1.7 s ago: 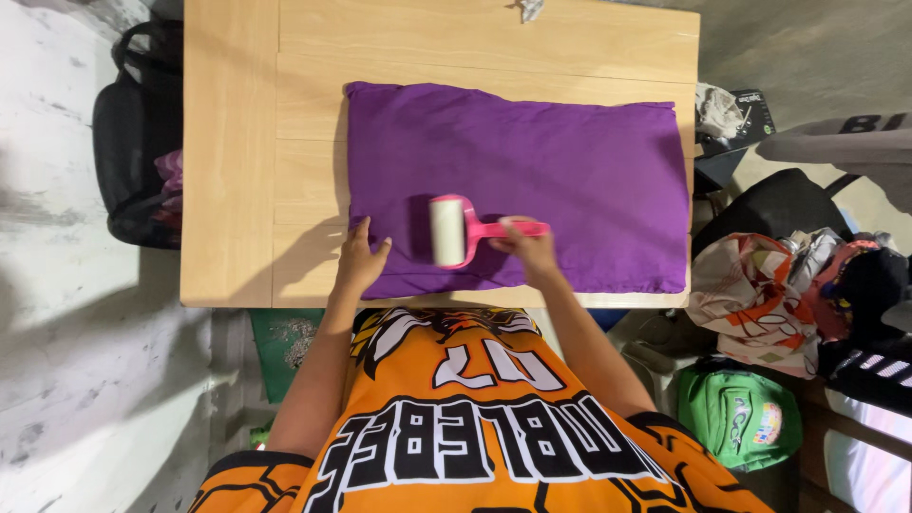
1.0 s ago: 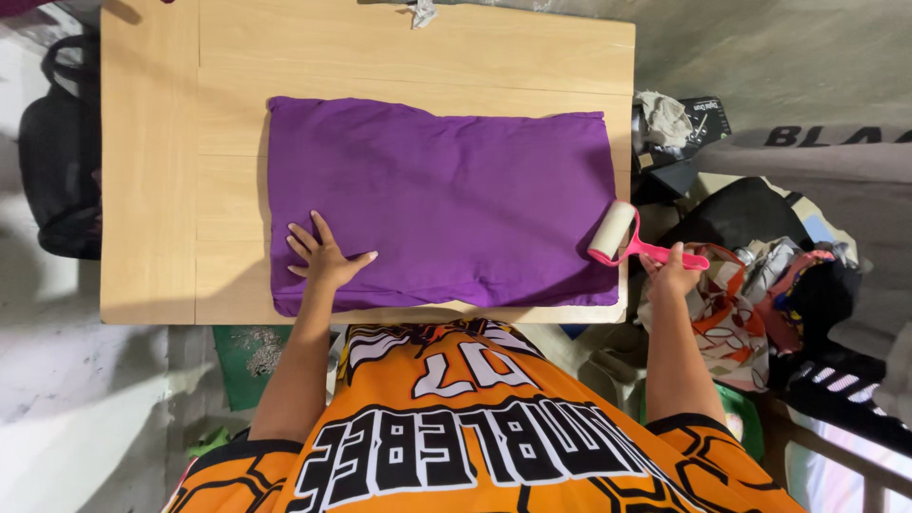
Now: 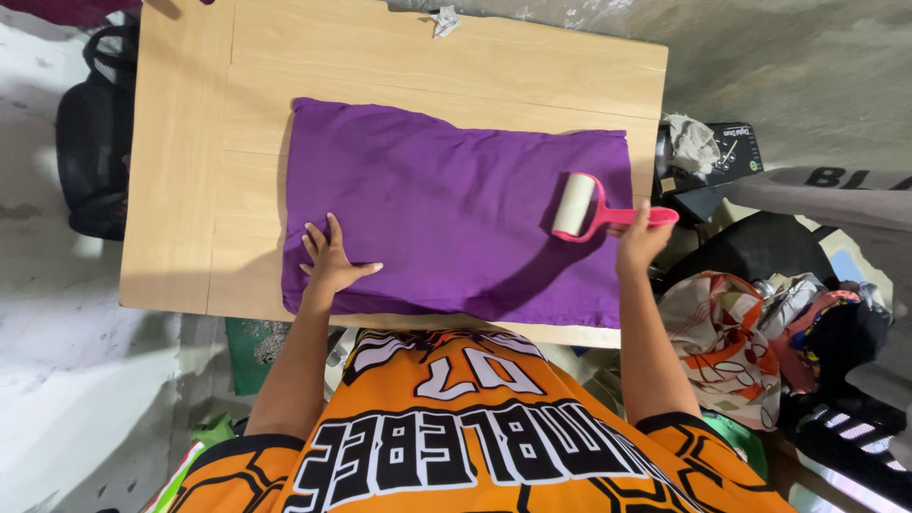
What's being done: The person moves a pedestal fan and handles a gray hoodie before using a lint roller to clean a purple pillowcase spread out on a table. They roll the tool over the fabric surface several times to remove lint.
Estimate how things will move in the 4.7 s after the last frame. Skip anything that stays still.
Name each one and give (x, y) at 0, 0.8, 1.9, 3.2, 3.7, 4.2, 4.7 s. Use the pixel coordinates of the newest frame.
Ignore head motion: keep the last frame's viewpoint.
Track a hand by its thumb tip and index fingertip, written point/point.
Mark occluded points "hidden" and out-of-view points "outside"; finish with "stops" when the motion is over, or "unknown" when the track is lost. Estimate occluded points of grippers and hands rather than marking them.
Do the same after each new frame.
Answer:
pink lint roller: (596, 212) (559, 207) (470, 194) (369, 188) (402, 212) (337, 213) (618, 269)
left hand: (382, 269)/(329, 213) (327, 258)/(292, 218) (336, 284)/(312, 226) (318, 258)/(301, 231) (344, 283)/(343, 253) (353, 296)/(353, 277) (418, 270)/(421, 246)
right hand: (646, 203)/(647, 210) (609, 195)/(612, 202) (510, 171)/(510, 177) (392, 169)/(399, 185) (424, 191)/(428, 201) (361, 191)/(365, 197) (661, 284)/(656, 287)

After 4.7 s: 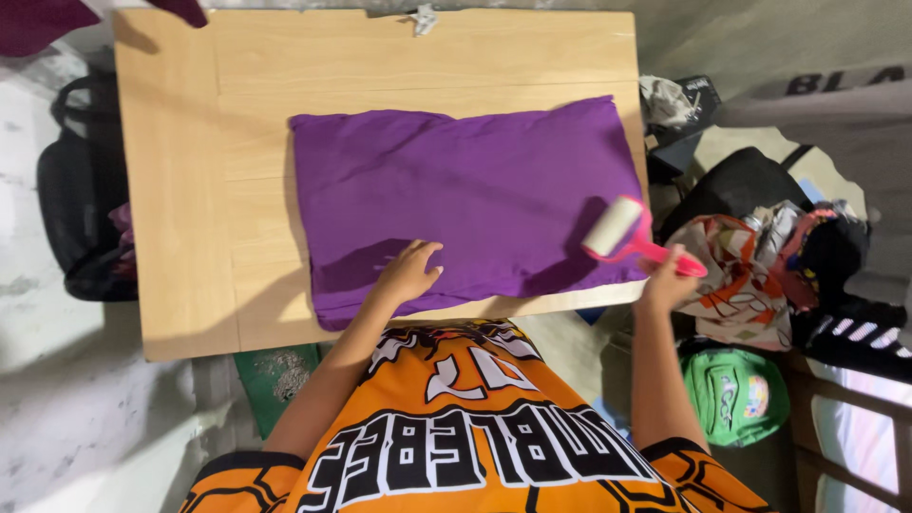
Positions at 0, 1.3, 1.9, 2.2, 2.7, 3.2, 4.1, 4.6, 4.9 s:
pink lint roller: (633, 238) (677, 258) (703, 263) (688, 228) (676, 145) (658, 246) (616, 166) (617, 86) (597, 126)
left hand: (440, 269)/(438, 245) (592, 243)/(587, 206) (596, 258)/(593, 234) (574, 282)/(564, 199) (571, 287)/(558, 205) (526, 254)/(493, 180) (519, 262)/(496, 179) stops
right hand: (678, 245)/(673, 249) (725, 258)/(716, 264) (719, 278)/(720, 292) (696, 239)/(699, 253) (682, 156)/(687, 164) (666, 263)/(679, 275) (621, 164)/(636, 174) (623, 86)/(631, 99) (595, 127)/(603, 127)

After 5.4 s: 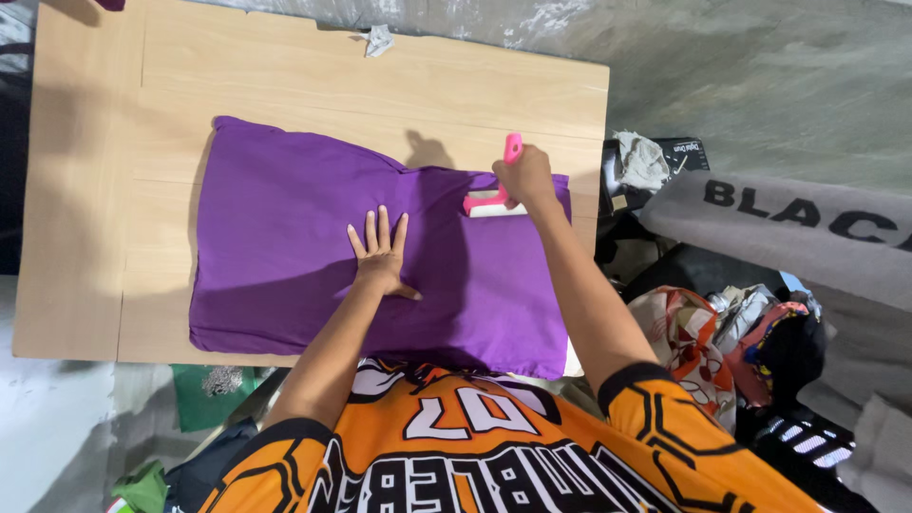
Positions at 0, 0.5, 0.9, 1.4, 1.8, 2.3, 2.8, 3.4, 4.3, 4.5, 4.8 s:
pink lint roller: (496, 194) (549, 172) (466, 188) (486, 202) (492, 201) (348, 181) (448, 197) (334, 152) (221, 172) (303, 186) (496, 207)
left hand: (419, 301)/(401, 213) (417, 303)/(400, 215) (417, 306)/(399, 218) (418, 308)/(398, 219) (336, 260)/(294, 201) (292, 264)/(240, 199) (272, 258)/(213, 197) (256, 253)/(211, 197) (240, 243)/(188, 199) stops
right hand: (501, 166)/(507, 176) (588, 145)/(583, 144) (508, 177)/(498, 176) (521, 180)/(513, 191) (531, 180)/(523, 188) (389, 178)/(385, 179) (486, 187)/(477, 191) (378, 149)/(368, 144) (246, 148)/(255, 161) (340, 162)/(337, 176) (539, 192)/(543, 198)

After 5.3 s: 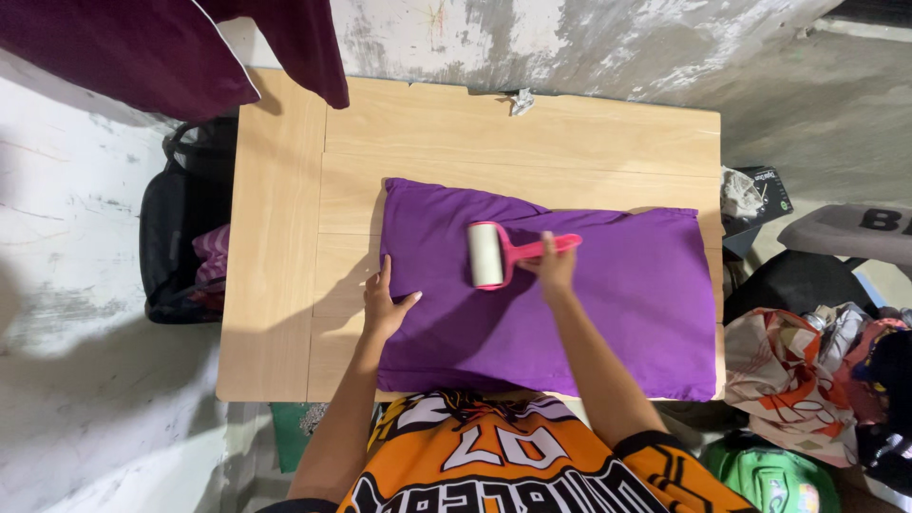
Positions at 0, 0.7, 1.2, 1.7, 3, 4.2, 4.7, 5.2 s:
pink lint roller: (506, 254) (529, 254) (472, 255) (545, 268) (445, 282) (423, 312) (652, 304) (469, 311)
left hand: (419, 295)/(385, 257) (404, 297)/(384, 276) (389, 295)/(382, 285) (389, 297)/(381, 293) (359, 292)/(374, 291) (430, 437)/(547, 434) outside outside
right hand: (546, 233)/(545, 238) (557, 247)/(557, 247) (500, 241)/(502, 236) (573, 254)/(573, 252) (469, 277)/(464, 272) (457, 297)/(451, 290) (675, 312)/(671, 309) (492, 301)/(486, 296)

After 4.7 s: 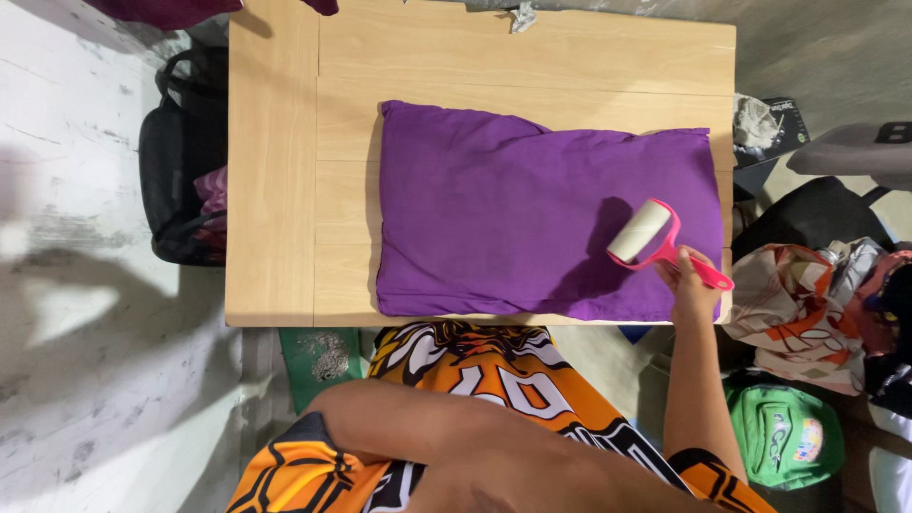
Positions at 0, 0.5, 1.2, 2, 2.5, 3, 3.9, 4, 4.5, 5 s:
pink lint roller: (658, 244) (470, 250) (675, 267) (596, 285) (465, 287) (525, 247) (399, 293) (411, 284) (735, 291) (597, 248)
left hand: outside outside (361, 265)/(368, 267) (388, 266)/(377, 261) (384, 272)/(381, 261) (384, 288)/(383, 275) (345, 267)/(373, 270) (346, 263)/(366, 264) (455, 271)/(416, 226) (483, 263)/(423, 216)
right hand: (683, 252)/(678, 249) (493, 240)/(488, 236) (702, 269)/(697, 267) (617, 287)/(612, 281) (492, 290)/(483, 287) (551, 245)/(544, 243) (416, 282)/(410, 278) (429, 270)/(424, 268) (763, 288)/(758, 285) (625, 243)/(619, 239)

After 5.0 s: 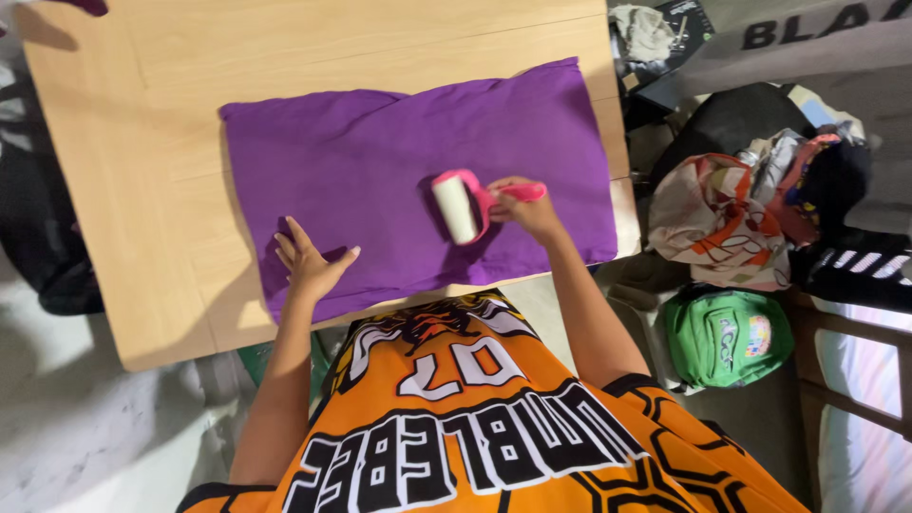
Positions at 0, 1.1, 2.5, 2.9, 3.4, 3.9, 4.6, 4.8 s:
pink lint roller: (475, 204) (624, 130) (625, 225) (613, 176) (598, 75) (618, 204) (588, 62) (601, 78)
left hand: (359, 252)/(284, 219) (394, 234)/(316, 198) (554, 207)/(557, 148) (533, 219)/(509, 139) (532, 222)/(506, 143) (534, 220)/(506, 142) (531, 208)/(513, 151) (507, 209)/(479, 153)
right hand: (499, 192)/(495, 189) (647, 123)/(641, 127) (636, 263)/(631, 249) (620, 217)/(615, 206) (600, 109)/(598, 106) (628, 241)/(622, 231) (588, 93)/(591, 96) (602, 121)/(601, 113)

